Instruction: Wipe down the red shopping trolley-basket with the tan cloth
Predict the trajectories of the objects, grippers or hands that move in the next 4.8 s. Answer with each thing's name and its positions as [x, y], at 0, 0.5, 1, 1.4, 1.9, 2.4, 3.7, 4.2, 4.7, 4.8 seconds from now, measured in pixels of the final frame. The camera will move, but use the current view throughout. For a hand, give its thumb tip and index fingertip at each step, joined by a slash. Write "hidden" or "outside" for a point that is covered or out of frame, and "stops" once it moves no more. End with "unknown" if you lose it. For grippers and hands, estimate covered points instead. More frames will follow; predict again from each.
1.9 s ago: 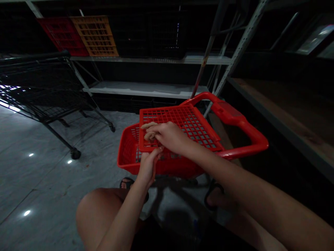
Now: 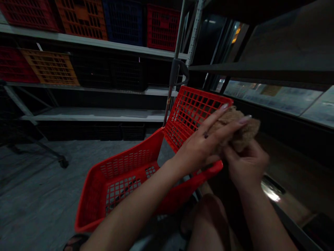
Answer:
red plastic shopping trolley: [154, 171] [151, 169] [155, 163] [157, 155] [153, 161] [151, 168] [155, 164] [154, 166] [158, 166] [154, 167]
tan cloth: [236, 128] [214, 103] [177, 95] [213, 104] [179, 125] [175, 131] [184, 158] [171, 146] [169, 113] [173, 117]
left hand: [226, 148]/[243, 128] [209, 117]/[230, 101] [175, 98]/[182, 83] [215, 119]/[239, 111] [178, 135]/[185, 120] [171, 140]/[174, 126] [184, 172]/[190, 156] [174, 153]/[177, 140] [171, 119]/[169, 103] [178, 124]/[179, 106]
right hand: [221, 138]/[225, 133] [207, 127]/[206, 121] [202, 128]/[199, 127] [201, 127]/[202, 122] [204, 127]/[204, 127] [194, 137]/[196, 132] [194, 136]/[193, 135] stops

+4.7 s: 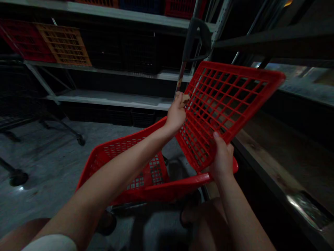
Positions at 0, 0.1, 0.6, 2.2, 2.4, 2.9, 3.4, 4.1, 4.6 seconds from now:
red plastic shopping trolley: [164, 160] [160, 161] [166, 164] [161, 162] [163, 155] [160, 159] [157, 161] [159, 155] [153, 155]
tan cloth: [184, 100] [189, 104] [183, 132] [178, 134] [191, 153] [199, 129] [139, 175] [137, 159] [129, 154]
left hand: [185, 107]/[186, 86] [194, 114]/[199, 90] [176, 135]/[183, 115] [179, 139]/[185, 127] [192, 171]/[204, 156] [194, 151]/[213, 132] [126, 195]/[142, 179] [139, 169]/[148, 156] [124, 168]/[134, 155]
right hand: [213, 131]/[211, 129] [214, 131]/[210, 129] [224, 133]/[218, 132] [220, 131]/[211, 130] [223, 132]/[212, 133] [223, 129]/[210, 128] [226, 126]/[211, 125] [207, 147]/[203, 159] [202, 146]/[201, 158]

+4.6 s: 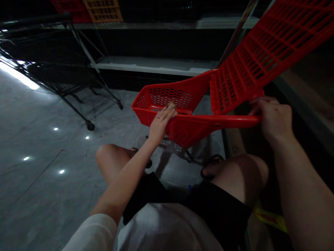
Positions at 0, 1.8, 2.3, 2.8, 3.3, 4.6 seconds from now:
red plastic shopping trolley: [193, 112] [192, 109] [189, 100] [182, 106] stops
tan cloth: [171, 109] [157, 128] [181, 128] [162, 121] [164, 124] [176, 123]
left hand: [167, 120]/[175, 110] [158, 133]/[165, 129] [185, 135]/[188, 130] [165, 131]/[171, 124] [159, 131]/[168, 126] [177, 130]/[186, 127]
right hand: [259, 101]/[253, 114] [191, 114]/[188, 119] [185, 116]/[184, 120] [184, 115]/[183, 119] [194, 113]/[200, 100] [207, 111]/[207, 97]

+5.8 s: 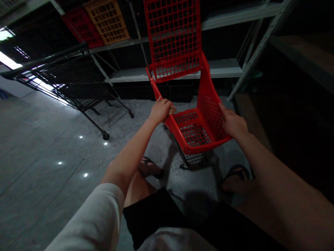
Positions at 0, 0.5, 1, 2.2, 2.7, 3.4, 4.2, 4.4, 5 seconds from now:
red plastic shopping trolley: [189, 112] [189, 113] [191, 112] [165, 125] [169, 119] [169, 124] stops
tan cloth: [171, 109] [184, 143] [175, 110] [137, 118] [168, 131] [164, 134] [174, 147] [171, 144] [168, 144]
left hand: [170, 107]/[173, 107] [189, 131]/[192, 130] [174, 107]/[174, 108] [136, 119]/[137, 115] [166, 130]/[170, 126] [162, 130]/[163, 129] [171, 143]/[172, 145] [169, 142]/[171, 142] [168, 145]/[170, 135]
right hand: [224, 119]/[220, 104] [228, 117]/[223, 103] [205, 126]/[203, 123] [207, 131]/[210, 135] [209, 132]/[212, 138] [203, 144]/[204, 151] [203, 142]/[198, 138] [213, 127]/[211, 117] [218, 125]/[216, 119]

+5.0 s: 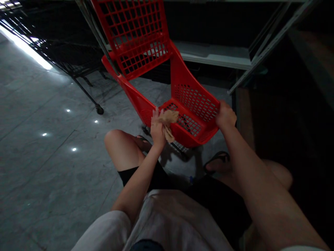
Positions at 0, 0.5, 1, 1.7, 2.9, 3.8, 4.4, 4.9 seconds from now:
red plastic shopping trolley: [172, 105] [180, 102] [201, 99] [223, 104] [213, 98] [220, 97] [218, 97] [219, 94]
tan cloth: [169, 121] [185, 121] [181, 97] [199, 103] [186, 80] [182, 72] [179, 108] [182, 76]
left hand: [169, 122]/[172, 112] [187, 128]/[188, 117] [179, 106]/[176, 98] [198, 111]/[199, 107] [187, 81]/[185, 70] [178, 71]/[177, 64] [180, 102]/[181, 101] [179, 79]/[182, 71]
right hand: [219, 109]/[218, 105] [230, 118]/[232, 112] [248, 124]/[253, 120] [268, 137]/[276, 132] [200, 109]/[201, 100] [197, 103]/[197, 99] [195, 101]/[195, 97] [195, 101]/[194, 97]

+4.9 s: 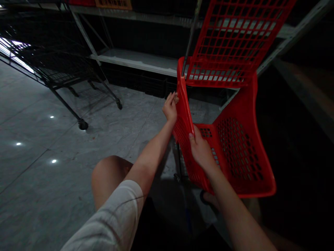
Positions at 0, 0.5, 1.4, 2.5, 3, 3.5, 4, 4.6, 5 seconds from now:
red plastic shopping trolley: [218, 127] [219, 128] [223, 134] [216, 133] [216, 132] [214, 132] [207, 130] [218, 136] [227, 139]
tan cloth: [176, 98] [175, 97] [188, 142] [189, 146] [192, 174] [184, 136] [171, 122] [183, 147] [190, 173]
left hand: [172, 101]/[176, 93] [174, 99]/[172, 92] [191, 153]/[192, 141] [191, 145]/[191, 139] [198, 174]/[193, 160] [181, 133]/[182, 126] [169, 119]/[168, 115] [183, 146]/[185, 141] [192, 174]/[190, 162]

